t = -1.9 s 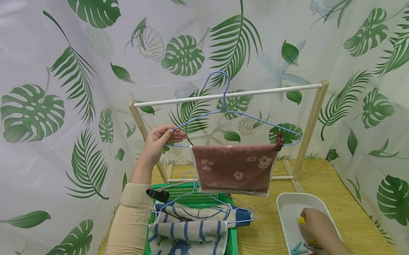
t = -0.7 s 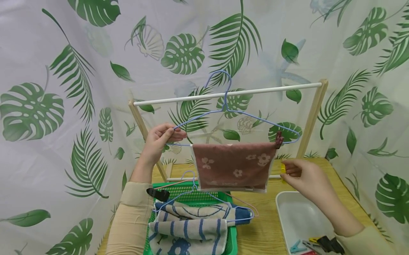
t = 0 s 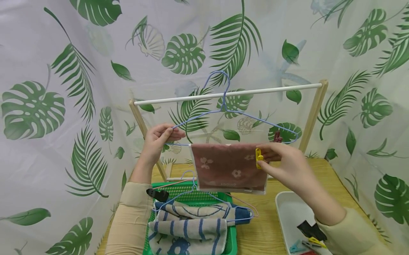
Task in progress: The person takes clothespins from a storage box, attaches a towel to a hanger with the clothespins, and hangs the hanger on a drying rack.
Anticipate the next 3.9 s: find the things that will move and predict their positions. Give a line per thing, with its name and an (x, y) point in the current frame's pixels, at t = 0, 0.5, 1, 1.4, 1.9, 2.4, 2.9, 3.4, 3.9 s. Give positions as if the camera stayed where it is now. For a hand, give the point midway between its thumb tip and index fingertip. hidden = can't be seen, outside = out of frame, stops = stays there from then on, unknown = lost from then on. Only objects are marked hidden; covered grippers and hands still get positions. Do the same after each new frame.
yellow clothespin: (259, 158) (241, 146) (225, 141) (214, 138) (205, 137) (200, 139) (200, 141) (199, 143) (199, 144)
right hand: (259, 154) (245, 144) (230, 140) (220, 136) (211, 135) (208, 137) (208, 139) stops

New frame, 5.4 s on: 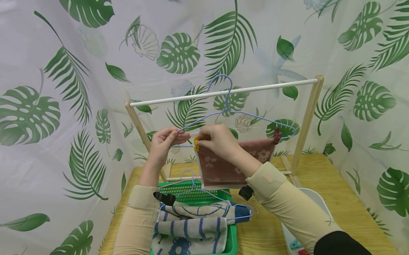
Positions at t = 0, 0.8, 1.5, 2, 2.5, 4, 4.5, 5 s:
right hand: (203, 140) (203, 139) (205, 134) (211, 133) (223, 123) (262, 109) (266, 118) (269, 120)

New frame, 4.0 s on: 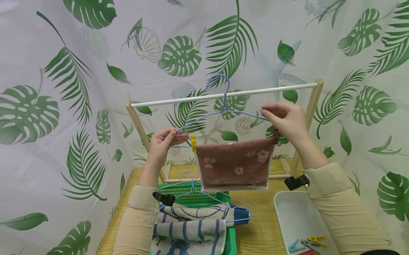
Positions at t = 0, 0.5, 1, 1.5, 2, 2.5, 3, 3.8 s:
blue wire hanger: (225, 113) (226, 114) (227, 112) (230, 109) (232, 105) (234, 105) (230, 111) (224, 120)
pink floral towel: (235, 165) (235, 166) (237, 165) (240, 162) (244, 159) (245, 158) (240, 161) (234, 169)
yellow clothespin: (194, 143) (194, 144) (196, 142) (198, 137) (202, 131) (205, 130) (202, 133) (198, 141)
dark red clothespin: (276, 135) (277, 138) (279, 137) (282, 134) (286, 133) (285, 135) (277, 141) (267, 152)
left hand: (187, 131) (188, 131) (190, 129) (193, 126) (196, 121) (199, 120) (197, 122) (195, 128)
right hand: (263, 112) (267, 121) (269, 123) (273, 119) (278, 114) (277, 116) (269, 122) (260, 132)

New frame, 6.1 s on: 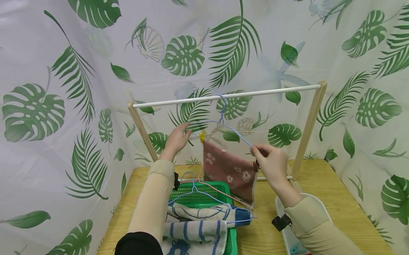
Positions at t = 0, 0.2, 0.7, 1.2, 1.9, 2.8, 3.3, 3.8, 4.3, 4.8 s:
dark red clothespin: (256, 166) (256, 165) (260, 161) (256, 156) stops
left hand: (198, 127) (197, 128) (190, 136) (186, 146) (183, 162) (180, 173) (180, 177) stops
right hand: (254, 146) (255, 146) (263, 146) (277, 149) (286, 161) (298, 187) (301, 205) (303, 219) (300, 226) (301, 231)

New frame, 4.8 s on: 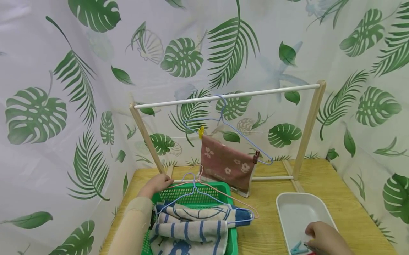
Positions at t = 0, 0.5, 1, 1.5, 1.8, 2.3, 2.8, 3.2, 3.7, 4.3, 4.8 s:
yellow clothespin: (314, 242) (311, 241) (313, 243) (314, 243) (314, 241) (311, 233) (311, 229) (311, 226) (310, 221) (307, 215) (301, 213)
right hand: (304, 232) (304, 235) (308, 238) (311, 235) (309, 232) (304, 227) (303, 224) (303, 220) (300, 214) (299, 208) (293, 204)

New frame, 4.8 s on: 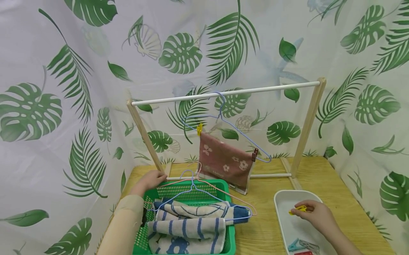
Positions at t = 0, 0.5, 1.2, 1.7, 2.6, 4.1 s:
left hand: (177, 175) (176, 175) (177, 172) (185, 175) (182, 192) (168, 206)

